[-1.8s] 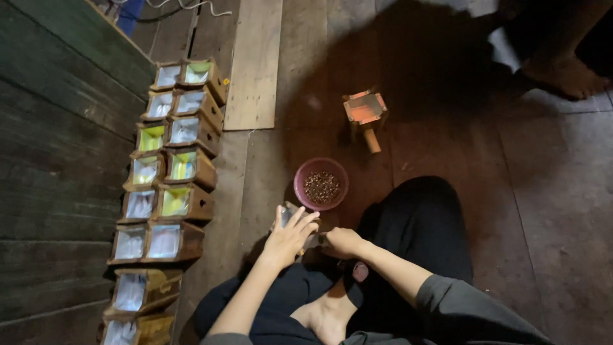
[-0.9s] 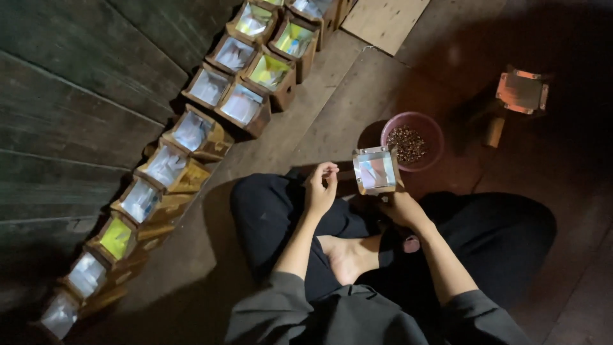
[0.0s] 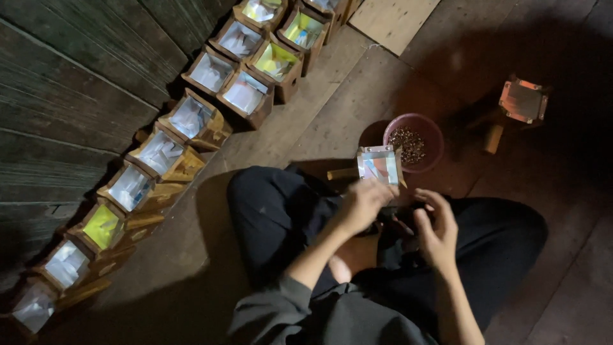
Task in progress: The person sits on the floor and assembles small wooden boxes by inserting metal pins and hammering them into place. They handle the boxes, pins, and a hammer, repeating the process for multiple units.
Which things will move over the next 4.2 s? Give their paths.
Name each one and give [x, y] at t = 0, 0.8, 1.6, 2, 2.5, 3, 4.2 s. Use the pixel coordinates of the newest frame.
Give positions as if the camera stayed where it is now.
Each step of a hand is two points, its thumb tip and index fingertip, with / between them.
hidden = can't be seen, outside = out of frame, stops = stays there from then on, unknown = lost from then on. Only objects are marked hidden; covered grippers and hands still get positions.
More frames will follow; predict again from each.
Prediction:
claw hammer with red and black handle: [402, 233] [395, 228] [392, 184] [379, 170] [381, 169] [377, 174] [379, 180]
left hand: [383, 193]/[389, 196] [361, 157]/[360, 153] [365, 159]/[364, 157] [363, 158]/[365, 160] [364, 158]/[364, 160] [360, 157]/[364, 161] [365, 159]/[365, 161]
right hand: [418, 208]/[422, 191] [376, 227]/[392, 223] [386, 216]/[389, 182] [376, 185]/[380, 168] [380, 193]/[389, 160] [377, 197]/[383, 168] [377, 199]/[383, 172]

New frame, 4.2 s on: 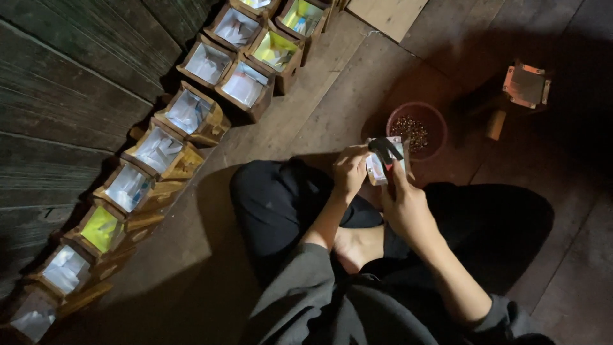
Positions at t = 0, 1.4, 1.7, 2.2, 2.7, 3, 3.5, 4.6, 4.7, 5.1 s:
claw hammer with red and black handle: [390, 170] [389, 230] [382, 230] [380, 222] stops
left hand: [369, 150]/[370, 151] [374, 155]/[370, 144] [378, 156]/[372, 139] [377, 152]/[371, 147] [375, 150]/[366, 156] [377, 152]/[369, 156] [344, 143]/[347, 151] [363, 158]/[353, 153] stops
right hand: [384, 189]/[391, 162] [390, 217]/[387, 220] [392, 212]/[388, 214] [409, 155]/[411, 146] [417, 158]/[417, 158] [421, 156]/[420, 156] [428, 139]/[429, 139] [368, 158]/[367, 158] stops

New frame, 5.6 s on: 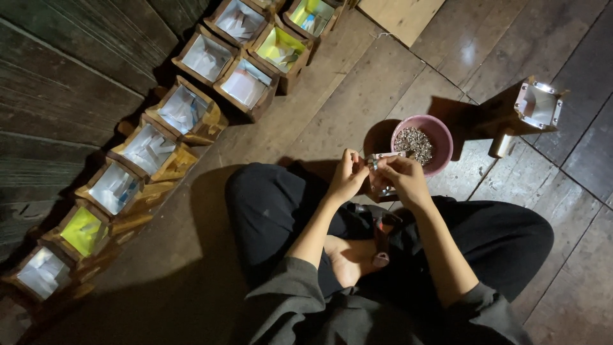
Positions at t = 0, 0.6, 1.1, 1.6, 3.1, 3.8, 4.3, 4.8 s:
claw hammer with red and black handle: [380, 234] [381, 232] [390, 230] [428, 236] [413, 192] [410, 189] [394, 190] [394, 193]
left hand: [366, 170]/[356, 164] [366, 170]/[356, 163] [392, 206]/[364, 171] [390, 209]/[365, 166] [391, 206]/[367, 167] [392, 205]/[372, 159] [392, 206]/[369, 168] [394, 205]/[370, 164]
right hand: [377, 166]/[377, 166] [392, 226]/[400, 231] [372, 229]/[382, 227] [424, 267]/[424, 234] [406, 218]/[414, 201] [405, 215]/[412, 189] [397, 219]/[397, 194] [397, 225]/[399, 197]

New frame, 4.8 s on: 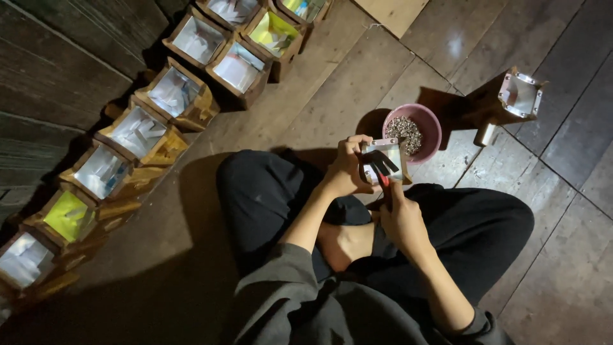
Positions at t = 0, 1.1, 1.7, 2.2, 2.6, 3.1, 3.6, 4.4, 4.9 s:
claw hammer with red and black handle: [383, 177] [381, 176] [433, 202] [400, 227] [375, 217] [378, 224] stops
left hand: [384, 188]/[360, 149] [381, 190]/[361, 148] [381, 181]/[358, 148] [377, 170]/[364, 145] [373, 159]/[357, 153] [365, 154]/[356, 153] [365, 154]/[356, 151] [379, 192]/[372, 175] [378, 189]/[375, 180]
right hand: [386, 209]/[388, 181] [383, 208]/[387, 182] [421, 232]/[423, 217] [390, 245]/[393, 243] [368, 226]/[366, 224] [399, 193]/[403, 188] [380, 170]/[388, 164] [401, 185]/[393, 184] [394, 183]/[394, 182]

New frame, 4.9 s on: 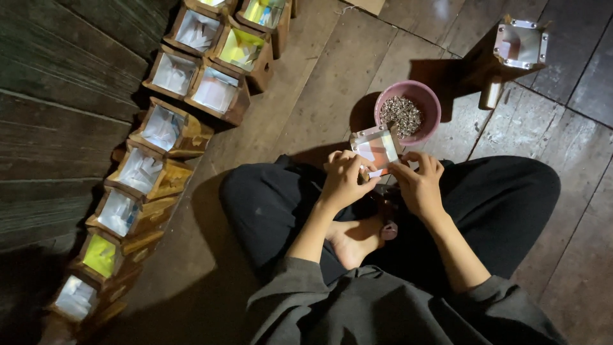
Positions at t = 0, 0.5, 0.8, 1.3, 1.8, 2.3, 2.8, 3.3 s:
left hand: [375, 178]/[370, 170] [376, 176]/[371, 173] [375, 175]/[372, 172] [381, 169]/[376, 170] [390, 162]/[383, 161] [392, 161]/[384, 160] [395, 161]/[386, 158] [393, 162]/[375, 161]
right hand: [392, 169]/[392, 168] [393, 171]/[392, 166] [386, 171]/[400, 170] [389, 162]/[398, 161] [394, 153]/[401, 147] [396, 152]/[402, 147] [393, 147]/[398, 141] [387, 142]/[387, 134]

